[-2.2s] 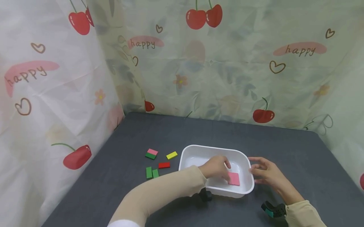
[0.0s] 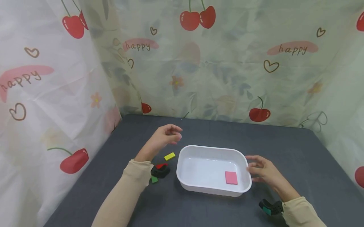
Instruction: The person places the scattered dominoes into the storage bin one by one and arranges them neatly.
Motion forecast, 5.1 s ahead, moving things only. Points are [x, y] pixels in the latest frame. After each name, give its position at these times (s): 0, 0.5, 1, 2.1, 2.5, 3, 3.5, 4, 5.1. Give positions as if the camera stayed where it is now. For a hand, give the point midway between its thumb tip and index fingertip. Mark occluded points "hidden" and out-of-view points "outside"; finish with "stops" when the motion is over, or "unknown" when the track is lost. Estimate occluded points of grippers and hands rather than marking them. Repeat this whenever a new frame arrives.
pink domino: [150, 153] [150, 153] [150, 153] [153, 152] [153, 152] [154, 152] [154, 152] [154, 152] [163, 145]
left hand: [181, 133] [164, 135] [154, 141] [153, 151] [155, 149] [153, 151] [155, 151] [155, 151] [165, 145]

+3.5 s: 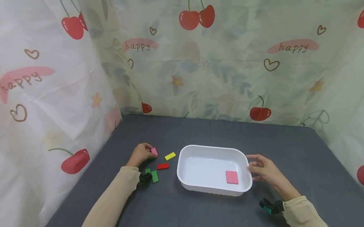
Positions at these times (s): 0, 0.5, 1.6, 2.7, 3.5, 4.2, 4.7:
pink domino: [154, 152] [154, 152] [164, 145] [194, 156] [206, 166] [210, 170] [212, 173]
left hand: [156, 151] [156, 151] [165, 145] [194, 156] [206, 165] [209, 169] [211, 172]

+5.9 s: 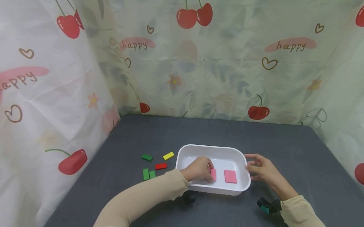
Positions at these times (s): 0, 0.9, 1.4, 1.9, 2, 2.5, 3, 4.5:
pink domino: [213, 175] [217, 175] [219, 176] [221, 176] stops
left hand: [212, 174] [215, 173] [217, 172] [217, 173] [217, 173] [218, 172] [219, 172] [216, 164]

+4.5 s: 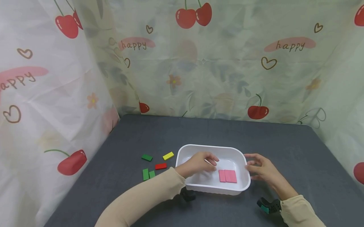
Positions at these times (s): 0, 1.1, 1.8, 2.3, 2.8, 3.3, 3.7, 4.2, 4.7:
left hand: [216, 164] [199, 145] [180, 138] [171, 142] [167, 150] [168, 153] stops

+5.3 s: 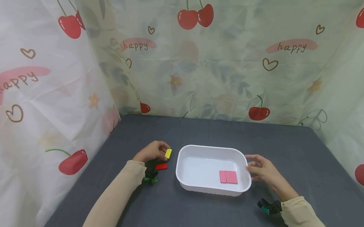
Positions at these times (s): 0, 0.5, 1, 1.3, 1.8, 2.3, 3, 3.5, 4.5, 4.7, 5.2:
yellow domino: [168, 153] [167, 148] [175, 146] [184, 150] [198, 157] [207, 164] [214, 169] [215, 171] [217, 176] stops
left hand: [169, 153] [168, 148] [176, 146] [184, 149] [197, 157] [207, 163] [212, 168] [212, 171] [214, 175] stops

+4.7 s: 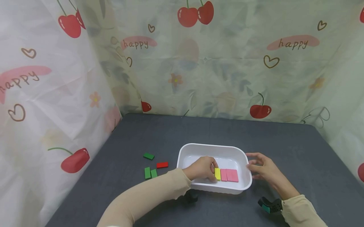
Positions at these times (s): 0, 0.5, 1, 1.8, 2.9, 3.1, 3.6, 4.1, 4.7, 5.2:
left hand: [215, 173] [216, 173] [216, 173] [216, 173] [216, 174] [216, 173] [216, 171] [212, 158] [193, 141] [173, 138]

